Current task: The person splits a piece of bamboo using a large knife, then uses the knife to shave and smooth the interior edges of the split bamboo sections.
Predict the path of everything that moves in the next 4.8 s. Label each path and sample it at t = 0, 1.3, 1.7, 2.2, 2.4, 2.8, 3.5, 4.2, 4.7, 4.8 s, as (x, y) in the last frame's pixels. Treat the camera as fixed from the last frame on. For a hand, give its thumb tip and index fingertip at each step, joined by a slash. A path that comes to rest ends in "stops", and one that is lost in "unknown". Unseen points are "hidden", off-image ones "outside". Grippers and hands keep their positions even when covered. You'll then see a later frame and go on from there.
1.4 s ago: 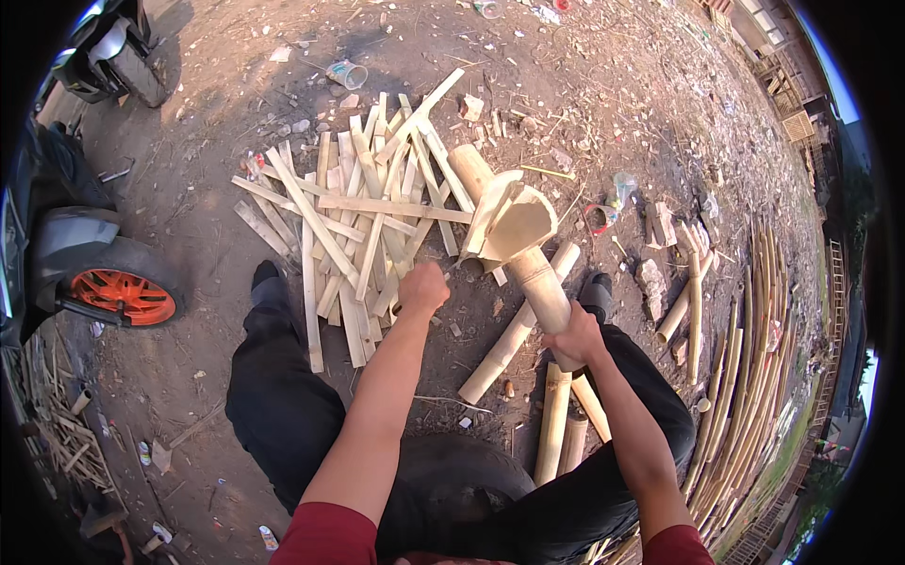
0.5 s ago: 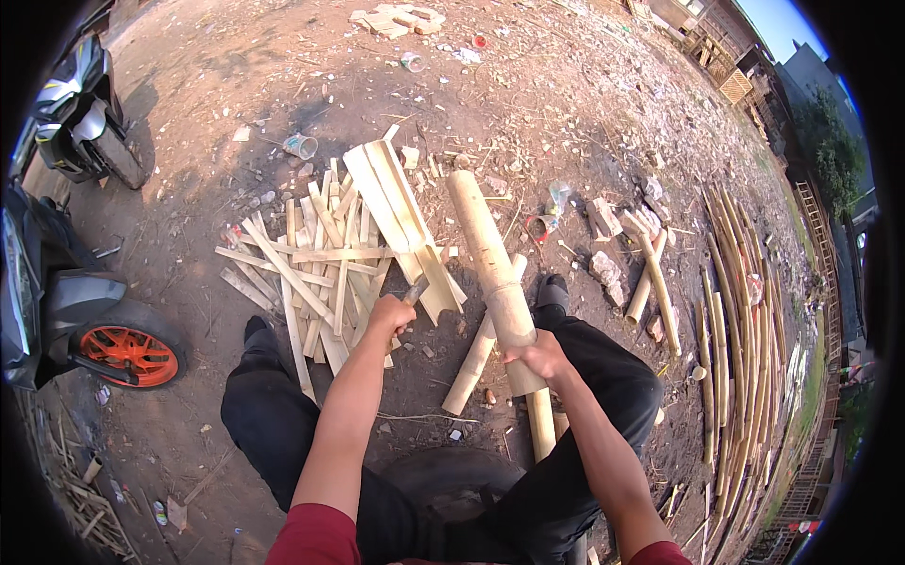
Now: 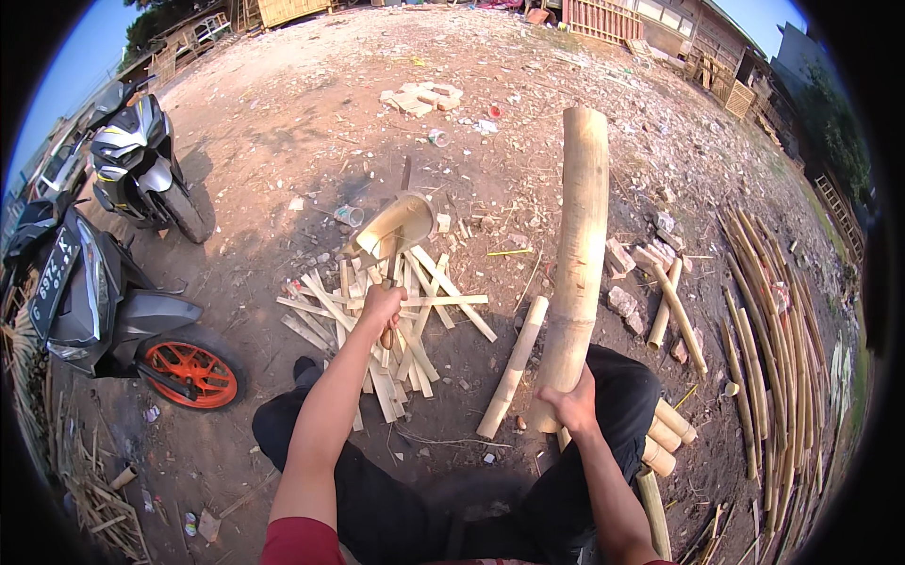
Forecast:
large knife with wooden handle: (397, 240) (426, 266) (434, 289) (445, 281) (419, 276) (386, 264) (359, 261) (382, 254) (345, 240) (354, 232)
thick bamboo pole mallet: (578, 268) (831, 127) (486, 260) (465, 249) (454, 210) (523, 176) (478, 352) stops
curved split bamboo section: (403, 226) (446, 242) (458, 269) (483, 290) (496, 301) (520, 295) (520, 295) (500, 287) (465, 303) (452, 321)
half-round bamboo section: (376, 230) (426, 250) (441, 271) (455, 241) (461, 226) stops
left hand: (413, 294)/(408, 301) (436, 309)/(428, 315) (445, 320)/(445, 324) (443, 317)/(438, 324) (424, 317)/(417, 321) (397, 305)/(393, 311) (365, 311)/(360, 308) (380, 314)/(375, 307) (357, 309)/(352, 306) (363, 315)/(357, 312)
right hand: (544, 391)/(562, 361) (674, 247)/(706, 177) (520, 383)/(540, 340) (538, 366)/(563, 321) (523, 346)/(547, 301) (543, 349)/(567, 304) (503, 344)/(527, 324) (500, 305)/(506, 305) (455, 310)/(462, 307) (446, 329)/(452, 324)

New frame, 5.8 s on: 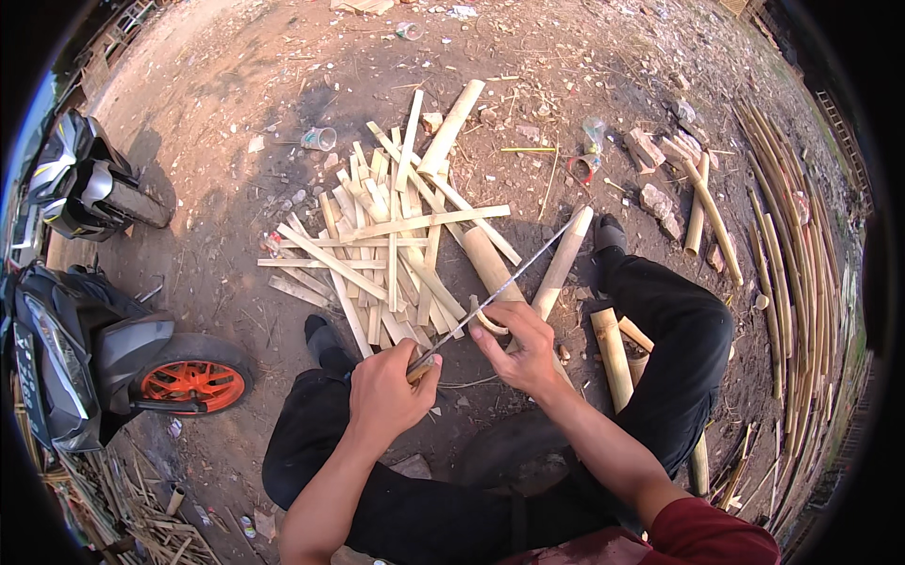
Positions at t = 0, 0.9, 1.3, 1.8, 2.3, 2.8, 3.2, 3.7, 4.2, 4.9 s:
large knife with wooden handle: (498, 292) (509, 310) (503, 305) (500, 316) (495, 299) (495, 289) (468, 312) (498, 294) (497, 288) (483, 285)
thick bamboo pole mallet: (509, 299) (509, 299) (509, 299) (509, 316) (580, 285) hidden (523, 308) (745, 146) hidden hidden
curved split bamboo section: (485, 319) (486, 334) (480, 329) (467, 338) (474, 333) (472, 339) (468, 343) (479, 335) (485, 325) (480, 315)
left hand: (436, 362)/(415, 367) (436, 378)/(415, 386) (431, 382)/(408, 387) (426, 395)/(405, 393) (428, 369)/(409, 364) (427, 366)/(410, 362) (424, 365)/(410, 361) (438, 361)/(424, 358) (445, 357)/(427, 355) (439, 352)/(423, 351)
right hand: (479, 328)/(488, 310) (479, 344)/(483, 327) (493, 346)/(502, 318) (529, 387)/(552, 362) (586, 368)/(581, 354) unknown

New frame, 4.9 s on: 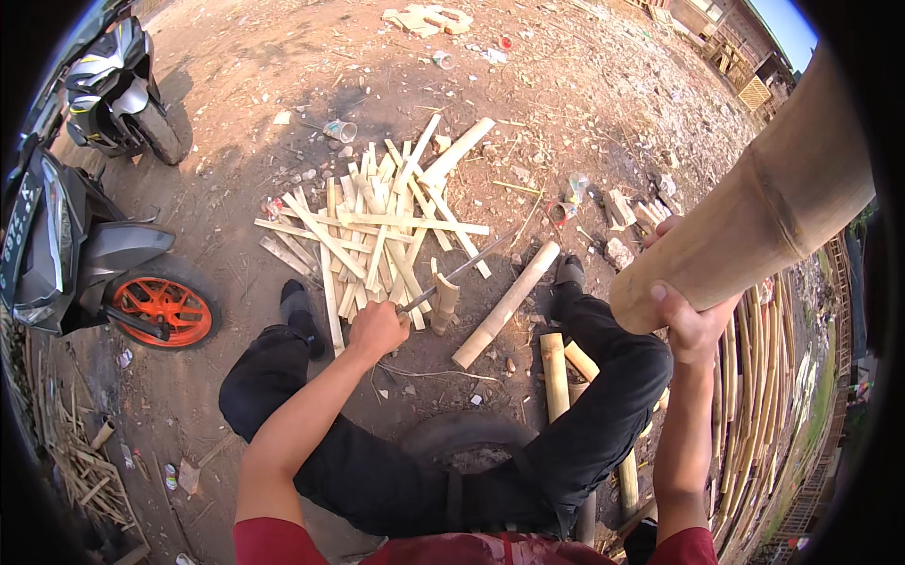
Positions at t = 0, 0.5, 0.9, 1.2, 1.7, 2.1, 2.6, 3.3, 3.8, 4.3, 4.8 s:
large knife with wooden handle: (452, 274) (442, 281) (430, 289) (439, 268) (453, 292) (467, 282) (453, 283) (458, 281) (443, 291) (450, 294) (434, 303)
thick bamboo pole mallet: (764, 212) (657, 163) (482, 278) (606, 161) (494, 273) (733, 192) (616, 142) (667, 162) (556, 148) (499, 247) (486, 291)
curved split bamboo section: (444, 299) (429, 299) (447, 286) (434, 291) (464, 289) (458, 296) (445, 295) (465, 287) (445, 285) (463, 284) (440, 298)
left hand: (403, 322)/(389, 320) (394, 322)/(382, 319) (411, 316)/(399, 315) (402, 317)/(391, 318) (432, 324)/(421, 322) (425, 332)/(414, 331) (413, 327)/(403, 325) (433, 324)/(423, 323) (417, 325)/(410, 324) (432, 328)/(424, 324) (418, 336)/(412, 332)
right hand: (637, 300)/(657, 236) (620, 293)/(631, 235) (522, 370)/(531, 330) (591, 305)/(605, 242) (535, 381)/(545, 342) (619, 286)/(652, 217) (587, 292)/(597, 251) (606, 269)/(620, 229) (561, 305)/(569, 268) (542, 345)/(549, 307) (526, 368)/(532, 338)

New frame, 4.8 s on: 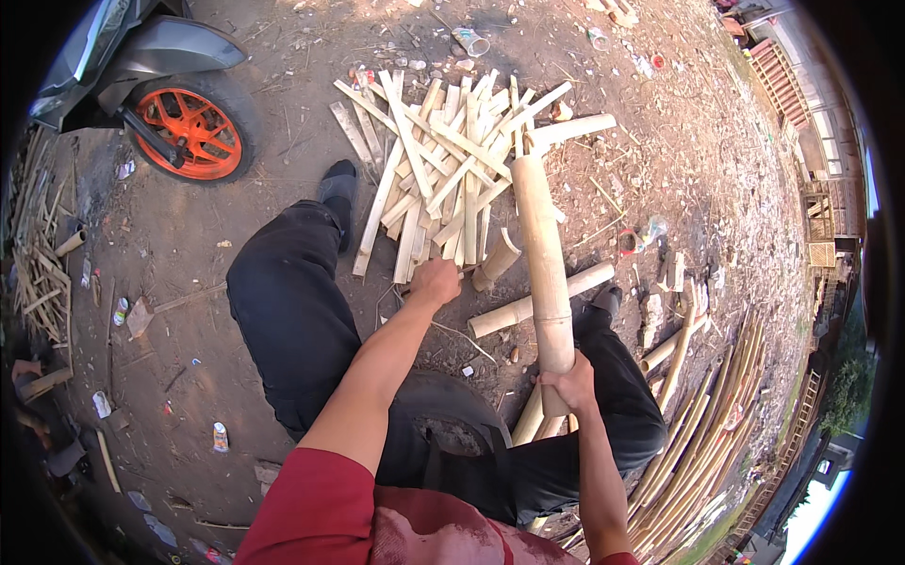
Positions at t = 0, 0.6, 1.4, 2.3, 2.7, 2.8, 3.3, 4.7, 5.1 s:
large knife with wooden handle: (488, 263) (524, 256) (527, 258) (530, 157) (523, 153) (525, 149) (578, 128) (545, 173) (543, 147)
thick bamboo pole mallet: (547, 282) (550, 290) (672, 240) (634, 305) (614, 260) (613, 252) (729, 248) (565, 213) (835, 236)
curved split bamboo section: (496, 261) (542, 255) (555, 255) (511, 166) (565, 162) (549, 158) (589, 138) (534, 167) (539, 155)
narrow bamboo strip: (526, 245) (539, 244) (556, 250) hidden hidden hidden hidden hidden (546, 100)
left hand: (455, 286)/(450, 278) (482, 284)/(475, 279) (483, 283)/(479, 281) (487, 214)/(479, 216) (507, 212)/(495, 208) (502, 208)/(493, 203) (519, 208)/(515, 209) (534, 201)/(525, 204) (528, 182)/(517, 184)
right hand: (545, 377)/(562, 351) (539, 371)/(555, 350) (610, 332)/(619, 316) (562, 412)/(581, 387) (534, 421)/(567, 389) (548, 422)/(582, 387) (591, 413)/(633, 377) (554, 388)/(590, 352) (654, 403)/(706, 356)

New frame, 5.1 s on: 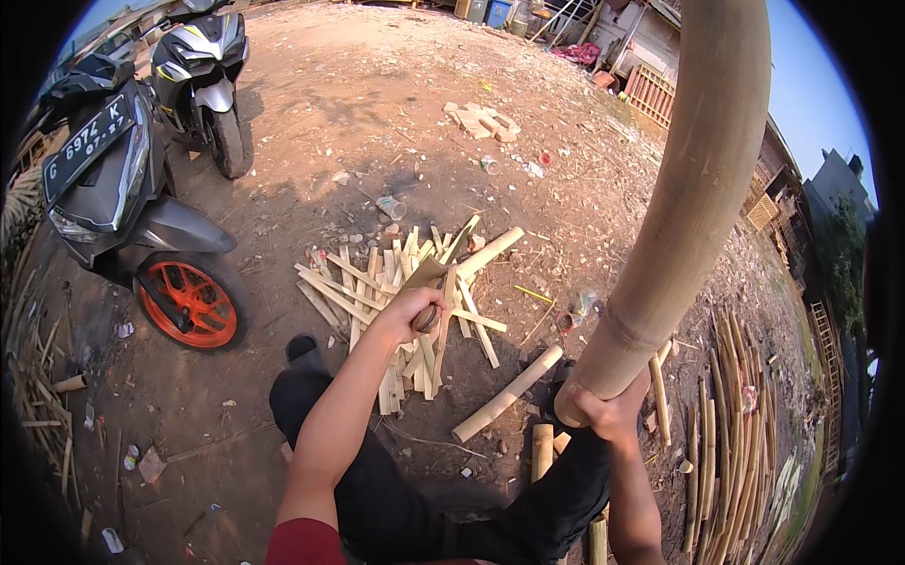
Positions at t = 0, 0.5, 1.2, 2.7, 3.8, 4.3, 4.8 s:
large knife with wooden handle: (445, 275) (432, 268) (284, 240) (506, 317) (533, 339) (534, 340) (533, 332)
thick bamboo pole mallet: (693, 198) (554, 321) (534, 401) stops
curved split bamboo section: (423, 278) (338, 297) (338, 297) (517, 331) (550, 312) (552, 309) (550, 304)
left hand: (444, 302)/(437, 305) (418, 310)/(414, 311) (305, 279)/(299, 284) (456, 353)/(446, 347) (474, 371)/(468, 361) stops
right hand: (571, 390)/(599, 345) (553, 436)/(570, 406) (406, 413)/(420, 392) (496, 347)/(489, 345) (514, 350)/(520, 348) (515, 349)/(521, 347) (514, 343)/(520, 340)

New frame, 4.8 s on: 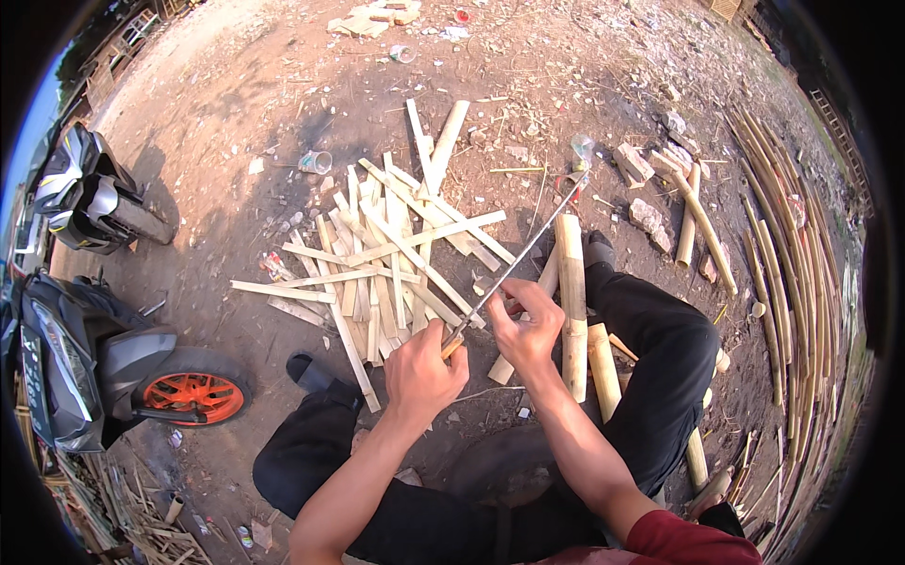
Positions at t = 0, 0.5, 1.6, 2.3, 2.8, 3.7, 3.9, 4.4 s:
large knife with wooden handle: (516, 263) (541, 271) (531, 264) (526, 260) (519, 247) (508, 215) (502, 210) (502, 248)
thick bamboo pole mallet: (573, 304) (573, 304) (573, 304) (573, 304) (577, 300) (740, 122) hidden (556, 231)
curved split bamboo section: (485, 288) (495, 275) (487, 241) (486, 242) (499, 254) (466, 291) (467, 292) (484, 300)
left hand: (454, 346)/(440, 341) (467, 344)/(453, 332) (456, 348)/(446, 330) (462, 352)/(445, 337) (456, 338)/(436, 326) (468, 287)/(449, 284) (459, 284)/(442, 277) (472, 290)/(460, 281)
right hand: (495, 291)/(503, 282) (549, 313)/(563, 295) (507, 299)/(514, 289) (503, 301)/(513, 284) (559, 330)/(595, 318) (701, 251)/(700, 205) unknown

